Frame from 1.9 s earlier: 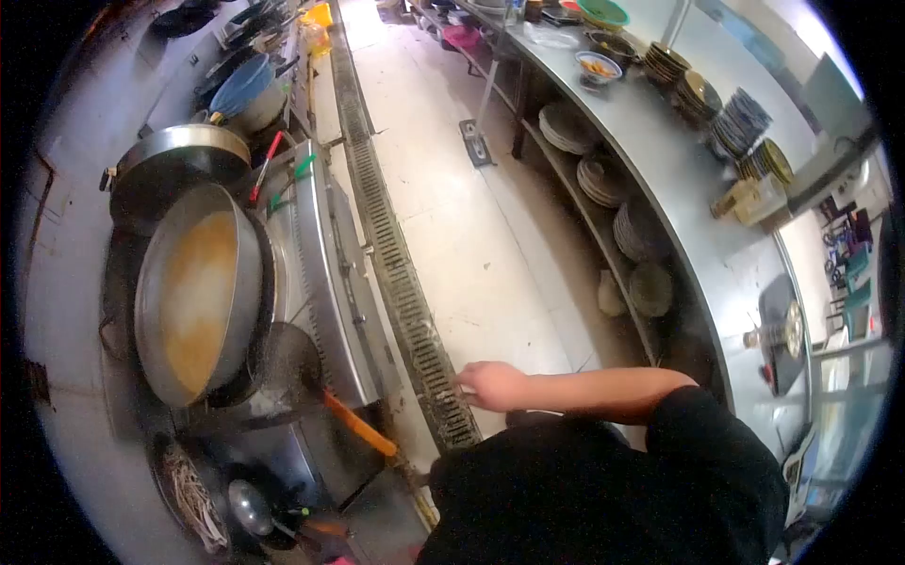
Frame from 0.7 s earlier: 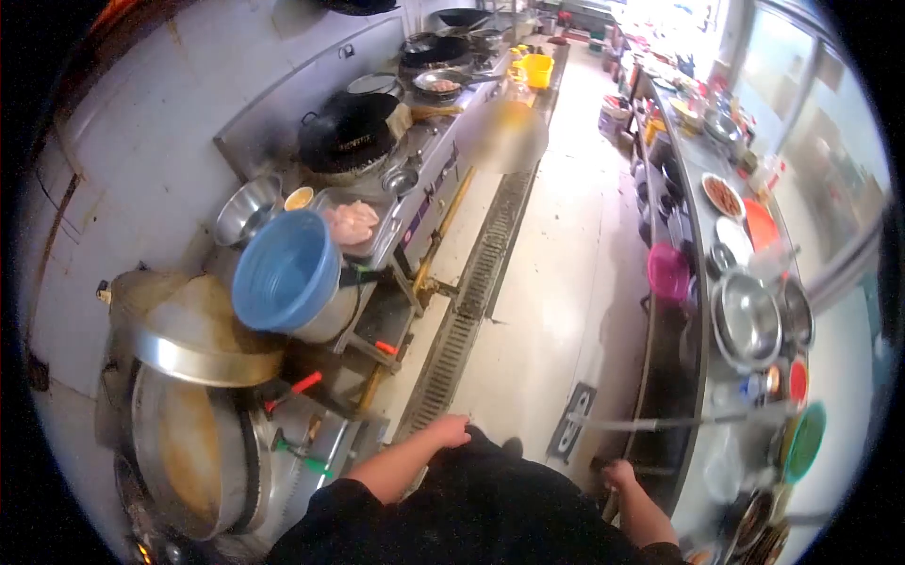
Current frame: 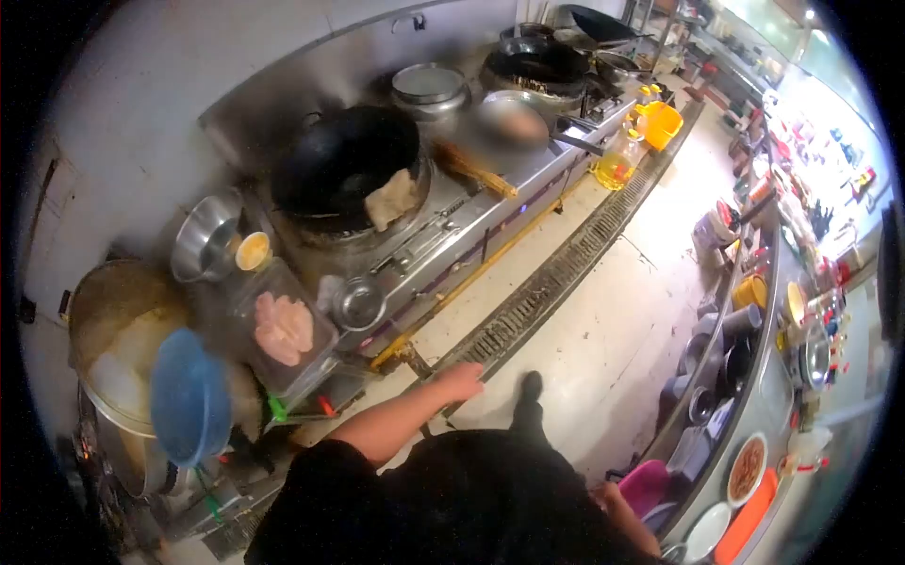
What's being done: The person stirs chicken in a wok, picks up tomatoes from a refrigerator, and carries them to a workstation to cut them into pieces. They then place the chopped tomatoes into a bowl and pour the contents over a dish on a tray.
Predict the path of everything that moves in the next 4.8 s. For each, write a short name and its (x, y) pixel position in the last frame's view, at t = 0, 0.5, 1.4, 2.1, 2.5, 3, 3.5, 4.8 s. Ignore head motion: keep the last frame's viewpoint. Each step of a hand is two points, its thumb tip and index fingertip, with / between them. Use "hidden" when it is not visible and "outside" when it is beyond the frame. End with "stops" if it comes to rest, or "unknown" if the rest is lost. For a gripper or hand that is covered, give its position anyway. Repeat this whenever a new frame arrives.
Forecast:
long-handled steel ladle: hidden (561, 104) (518, 93) (477, 48) (450, 64) (438, 49) (392, 96) (392, 74)
left hand: (478, 388)/(476, 377) (478, 303)/(471, 308) (540, 297)/(535, 298) (494, 297)/(488, 303) (458, 332)/(459, 338) (460, 340)/(460, 343) (463, 340)/(457, 346) (463, 352)/(461, 360)
right hand: (586, 482)/(584, 483) (608, 221)/(609, 220) (577, 125)/(577, 122) (530, 92)/(533, 88) (482, 84)/(488, 85) (482, 45)/(489, 45) (457, 85)/(460, 88) (476, 104)/(473, 96)

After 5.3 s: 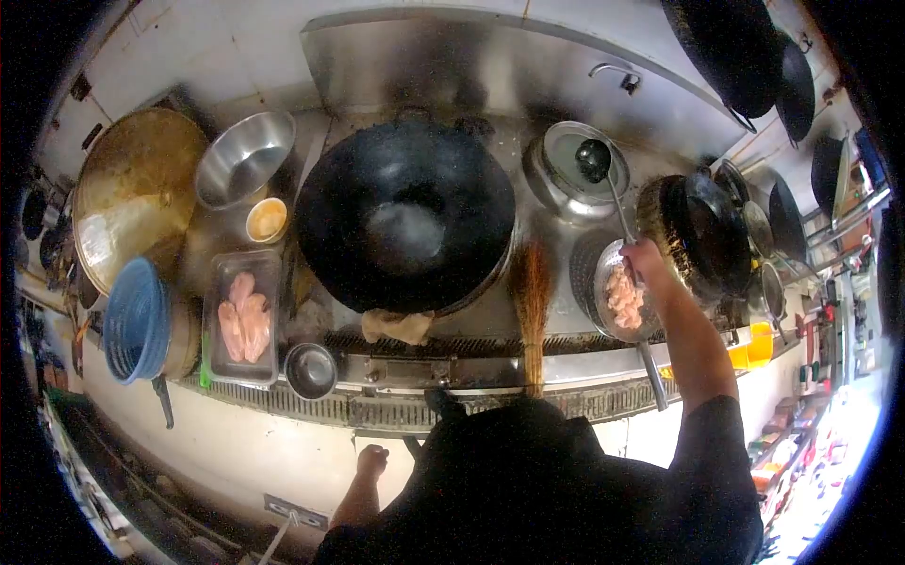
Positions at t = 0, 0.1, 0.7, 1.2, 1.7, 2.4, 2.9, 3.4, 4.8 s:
long-handled steel ladle: (611, 186) (612, 189) (623, 180) (571, 267) (564, 299) hidden hidden hidden hidden
left hand: (385, 450)/(383, 449) (383, 448)/(382, 448) (384, 441)/(381, 440) (385, 446)/(380, 443) (411, 520)/(406, 519) (270, 538)/(273, 537) (234, 536)/(237, 535) (116, 470)/(120, 475) (49, 380)/(50, 381)
right hand: (623, 249)/(625, 253) (626, 247)/(628, 252) (646, 268)/(651, 260) (582, 361)/(583, 360) (577, 393)/(584, 395) (310, 442)/(313, 431) (133, 439)/(134, 433) (119, 383)/(120, 382) (51, 344)/(52, 343)

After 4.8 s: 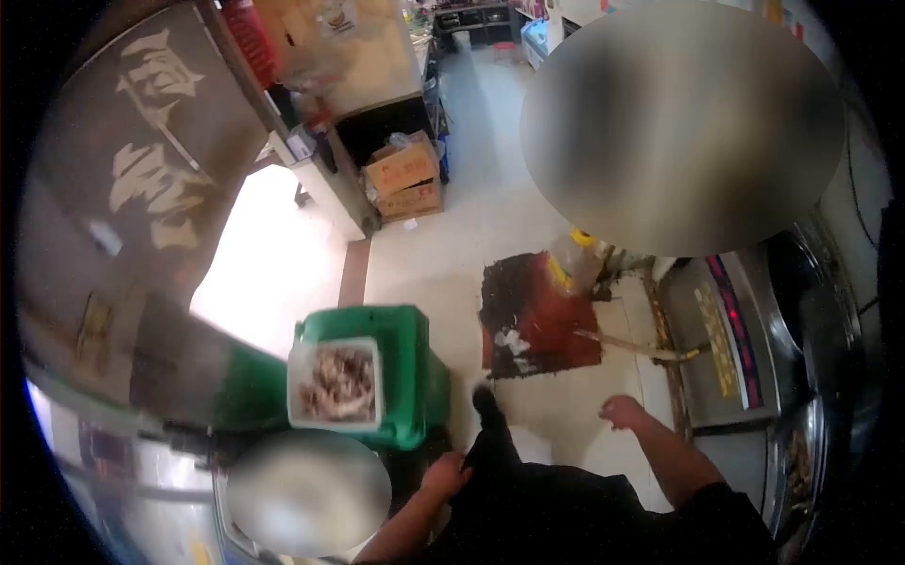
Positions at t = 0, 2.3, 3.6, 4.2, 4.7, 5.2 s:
left hand: (469, 470)/(462, 457) (479, 37)/(479, 38) (508, 29)/(507, 31) stops
right hand: (603, 429)/(604, 418) (540, 35)/(542, 37) (586, 5)/(588, 10) stops

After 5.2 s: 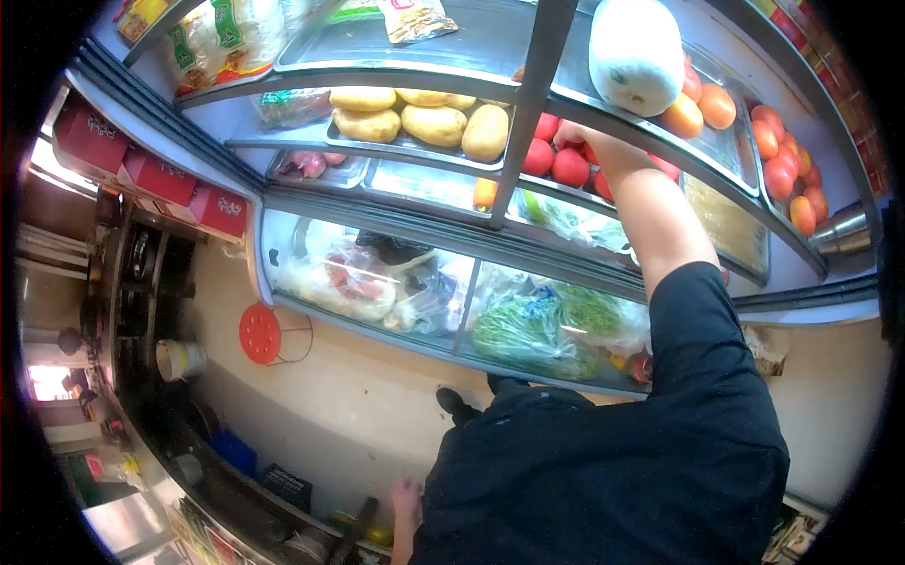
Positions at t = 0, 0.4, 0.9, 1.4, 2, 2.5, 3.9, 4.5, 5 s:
red tomato with cracked top: hidden hidden hidden hidden hidden hidden (367, 412) (384, 420) (396, 427)
left hand: (416, 483)/(412, 477) (400, 478)/(391, 473) (404, 466)/(399, 461) (406, 462)/(400, 457) (415, 469)/(407, 462) (411, 464)/(403, 457) (338, 409)/(366, 377) (367, 414)/(376, 402) (384, 422)/(388, 410)
right hand: (531, 124)/(546, 109) (527, 120)/(540, 104) (580, 141)/(592, 116) (597, 143)/(605, 116) (592, 151)/(584, 123) (582, 149)/(568, 122) (471, 390)/(453, 346) (567, 235)/(573, 202) unknown

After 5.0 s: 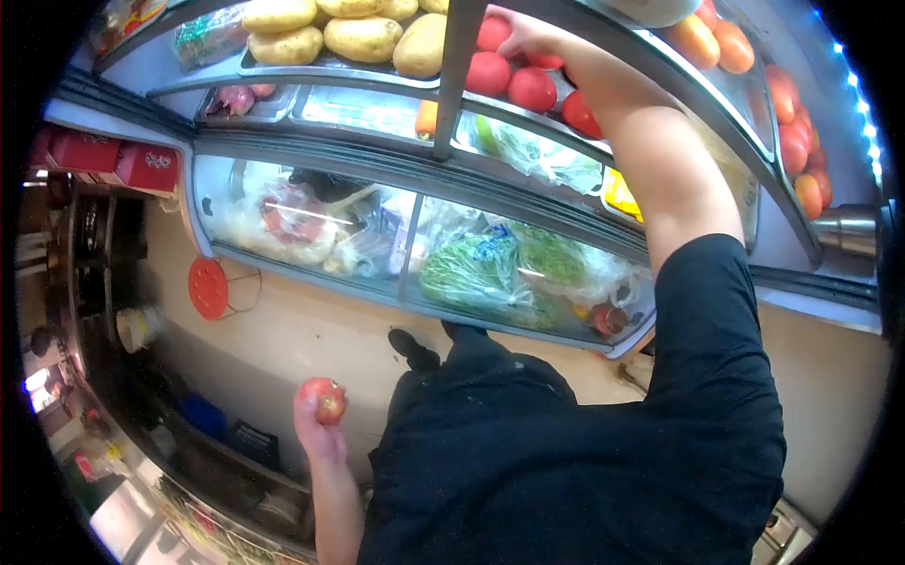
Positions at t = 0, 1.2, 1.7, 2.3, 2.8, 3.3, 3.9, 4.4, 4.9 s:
red tomato with cracked top: (324, 401) (334, 403) stops
left hand: (309, 397)/(314, 380) (322, 398)/(323, 384) (327, 394)/(326, 379) (326, 391)/(328, 379) (325, 393)/(331, 383) (328, 388)/(332, 379) (329, 391)/(333, 381) (330, 387)/(335, 380) (339, 387)/(341, 382)

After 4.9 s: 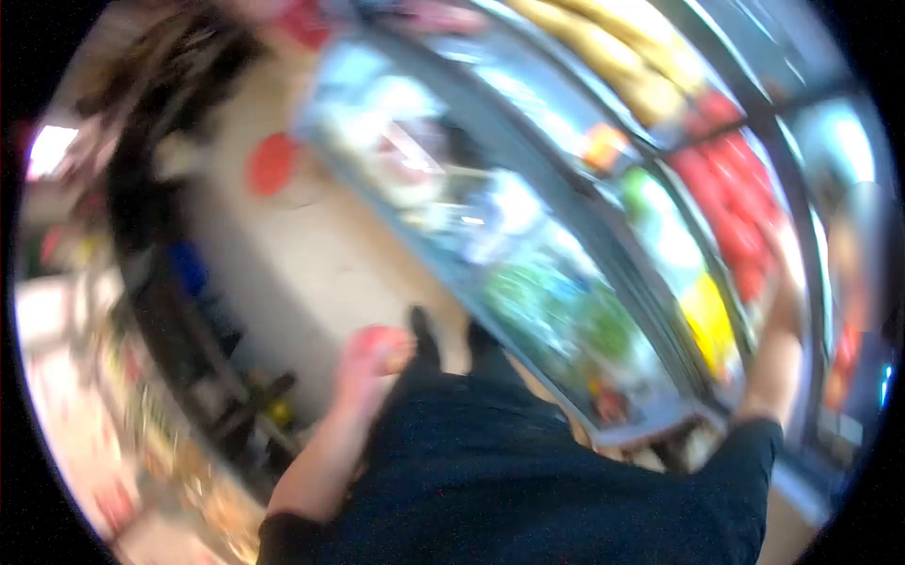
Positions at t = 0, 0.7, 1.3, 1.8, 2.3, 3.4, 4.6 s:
red tomato with cracked top: (382, 350) (376, 346) (389, 349) (508, 491) (551, 525) (634, 562) outside
small red tomato: (782, 220) (775, 214) (558, 473) (407, 537) outside outside outside
left hand: (394, 340)/(393, 335) (380, 340)/(373, 327) (397, 347)/(400, 329) (518, 499)/(522, 481) (557, 527)/(552, 525) outside/(636, 560) outside
right hand: (752, 228)/(761, 200) (756, 236)/(778, 220) (547, 472)/(564, 471) (419, 536)/(418, 534) outside outside outside

